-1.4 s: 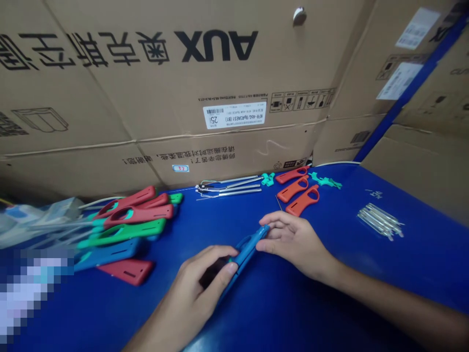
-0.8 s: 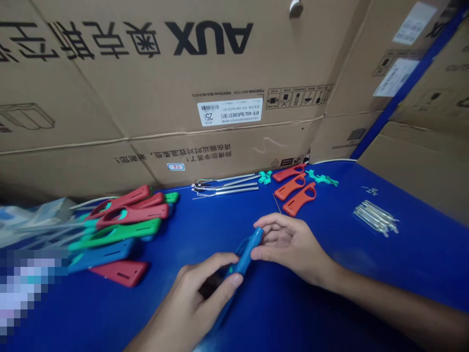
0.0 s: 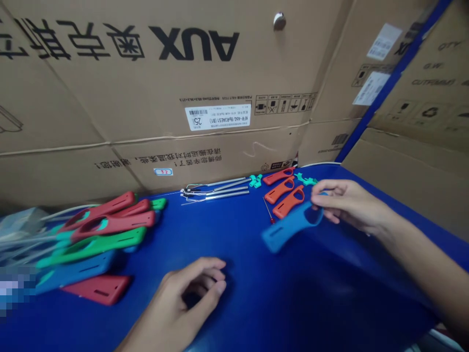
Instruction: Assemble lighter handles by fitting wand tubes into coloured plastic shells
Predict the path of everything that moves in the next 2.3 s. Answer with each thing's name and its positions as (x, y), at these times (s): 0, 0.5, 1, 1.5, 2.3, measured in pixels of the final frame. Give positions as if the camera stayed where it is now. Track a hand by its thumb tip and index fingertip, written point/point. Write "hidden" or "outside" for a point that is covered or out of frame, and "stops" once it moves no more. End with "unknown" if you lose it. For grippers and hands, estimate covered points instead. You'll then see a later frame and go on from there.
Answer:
blue plastic shell half: (292, 226) (301, 220) (288, 208) (293, 207) (293, 207)
green plastic shell half: (103, 244) (103, 244) (103, 244) (76, 254) (200, 291)
left hand: (224, 283)/(228, 270) (225, 286)/(233, 283) (217, 284)/(231, 279) (133, 246)/(135, 234) (244, 319)/(255, 300)
right hand: (308, 199)/(313, 198) (308, 208)/(313, 201) (288, 221)/(288, 208) (254, 229)/(267, 235) (249, 333)/(239, 302)

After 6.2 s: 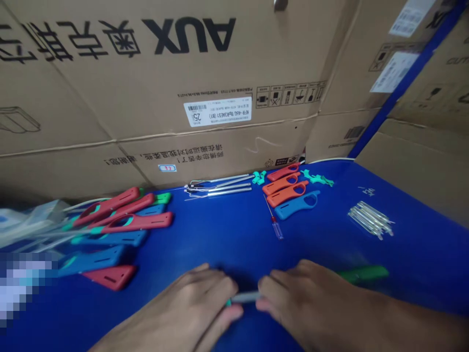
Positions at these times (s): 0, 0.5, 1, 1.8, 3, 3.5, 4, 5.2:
green plastic shell half: (352, 276) (375, 282) (406, 289) (241, 304) (222, 308) (219, 301) (212, 317) (221, 289)
green plastic shell half: hidden hidden hidden (215, 328) (196, 259) (162, 276) stops
metal wand tube with wire: (248, 296) (292, 256) (312, 201) (243, 214) (251, 213) (253, 222) (262, 222) (270, 205)
teal plastic collar: (229, 302) (183, 267) (258, 179) hidden hidden hidden hidden hidden
teal plastic trigger: hidden hidden (384, 276) hidden (230, 277) (226, 281) (218, 274) (207, 251)
clear lighter fuel tank: hidden hidden hidden hidden (222, 325) (219, 326) (215, 327) (224, 289)
left hand: (245, 322)/(237, 324) (199, 265)/(204, 257) (264, 181)/(262, 173) (259, 291)/(249, 277) (212, 260)/(215, 237) (228, 289)/(233, 279) (222, 283)/(224, 278) (225, 293)/(224, 288)
right hand: (263, 311)/(271, 316) (309, 267)/(325, 285) (314, 205)/(318, 224) (227, 254)/(232, 241) (236, 253)/(237, 240) (231, 268)/(235, 252) (236, 265)/(239, 255) (244, 243)/(246, 243)

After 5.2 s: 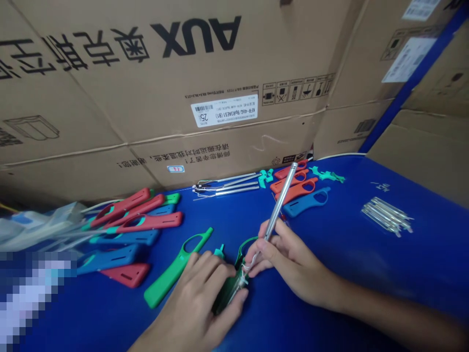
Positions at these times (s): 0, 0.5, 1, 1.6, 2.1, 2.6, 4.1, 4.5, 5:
green plastic shell half: (234, 286) (233, 283) (233, 275) (241, 268) (240, 270) (235, 296) (239, 281) stops
metal wand tube with wire: (281, 201) (274, 205) (280, 205) (276, 223) (276, 227) (276, 228) (273, 237) (271, 235) (273, 228)
teal plastic trigger: (219, 252) (219, 252) (219, 252) (219, 252) (219, 252) (219, 252) (228, 256) (225, 257) (233, 269)
clear lighter fuel tank: (237, 286) (234, 287) (231, 276) (234, 285) (239, 292) (223, 281) (390, 224) hidden hidden
left hand: (238, 290)/(237, 285) (238, 286)/(243, 266) (230, 278)/(236, 259) (232, 292)/(240, 271) (238, 301)/(251, 291) (226, 283)/(234, 271) (224, 264)/(228, 254) (219, 267)/(225, 251) (227, 281)/(231, 269)
right hand: (256, 240)/(257, 240) (254, 244)/(256, 245) (255, 243)/(257, 242) (252, 283)/(248, 280) (256, 292)/(260, 309) (254, 294)/(259, 305) (388, 230)/(387, 231) (270, 275)/(254, 259) (252, 277)/(253, 284)

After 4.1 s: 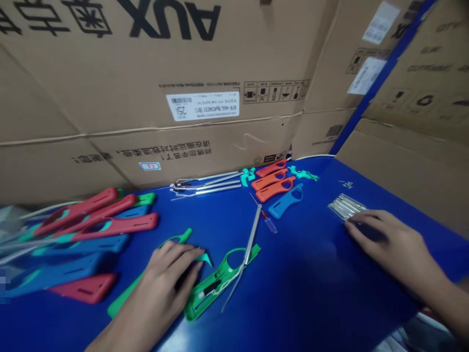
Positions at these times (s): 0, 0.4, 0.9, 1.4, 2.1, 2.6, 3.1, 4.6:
green plastic shell half: (220, 281) (220, 281) (216, 284) (223, 279) (222, 272) (213, 283) (213, 283) (212, 257)
metal wand tube with wire: (252, 235) (251, 233) (253, 226) (250, 234) (240, 242) (236, 228) (214, 196) (214, 192)
teal plastic trigger: (206, 258) (201, 260) (210, 271) (305, 174) hidden hidden hidden hidden
left hand: (201, 267)/(207, 256) (196, 270)/(203, 253) (204, 284)/(208, 271) (212, 296)/(215, 291) (203, 287)/(213, 288) (182, 265)/(189, 248) (185, 260)/(193, 254) (191, 274)/(202, 263)
right hand: (349, 223)/(348, 224) (247, 273)/(233, 259) (230, 277)/(231, 284) (310, 174)/(311, 179) (257, 231)/(238, 225) (255, 229)/(242, 224) (235, 199)/(228, 196) (231, 260)/(226, 257)

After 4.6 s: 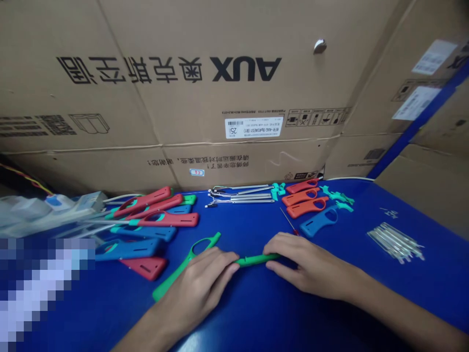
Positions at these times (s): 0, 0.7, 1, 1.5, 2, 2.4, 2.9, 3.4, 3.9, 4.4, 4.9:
green plastic shell half: (251, 260) (235, 273) (246, 297) (263, 296) (251, 296) (252, 297) (256, 287) (264, 286) (262, 287) (261, 287) (267, 258)
green plastic shell half: (182, 268) (213, 254) (244, 322) (231, 264) (252, 279) (253, 281) (252, 279) (260, 279) (261, 281) (258, 279) (270, 251)
left hand: (234, 271)/(243, 262) (219, 255)/(226, 251) (236, 282)/(244, 289) (227, 276)/(232, 266) (255, 282)/(258, 298) (248, 299)/(249, 284) (264, 300)/(256, 278) (279, 315)/(268, 282) (280, 319)/(271, 285) (267, 300)/(271, 311) (241, 282)/(245, 262)
right hand: (269, 266)/(264, 263) (268, 270)/(261, 271) (265, 260)/(265, 260) (285, 263)/(287, 247) (283, 258)/(289, 257) (284, 258)/(285, 246) (270, 256)/(274, 242) (262, 271)/(271, 250) (264, 270)/(265, 248) (266, 281)/(264, 253) (288, 258)/(287, 246)

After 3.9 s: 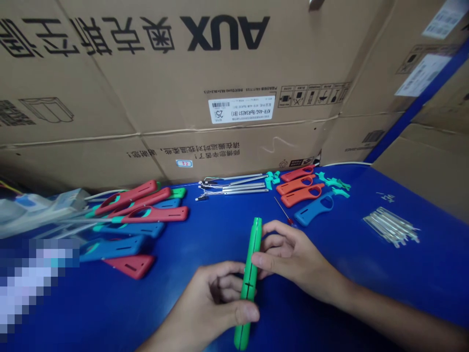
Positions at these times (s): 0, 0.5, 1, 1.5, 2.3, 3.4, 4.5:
green plastic shell half: (252, 282) (251, 281) (259, 251) (253, 262) (356, 248) (309, 214) (297, 210)
green plastic shell half: (246, 281) (244, 278) (258, 246) (252, 257) hidden hidden hidden
left hand: (269, 319)/(262, 278) (256, 296)/(262, 306) (231, 278)/(235, 256) (232, 283)/(242, 266) (239, 280)/(247, 262) (232, 277)/(243, 273) (227, 274)/(240, 271)
right hand: (252, 267)/(256, 241) (254, 278)/(254, 247) (279, 251)/(278, 238) (269, 264)/(260, 259) (368, 239)/(352, 233) (315, 231)/(301, 218) (284, 197)/(282, 181)

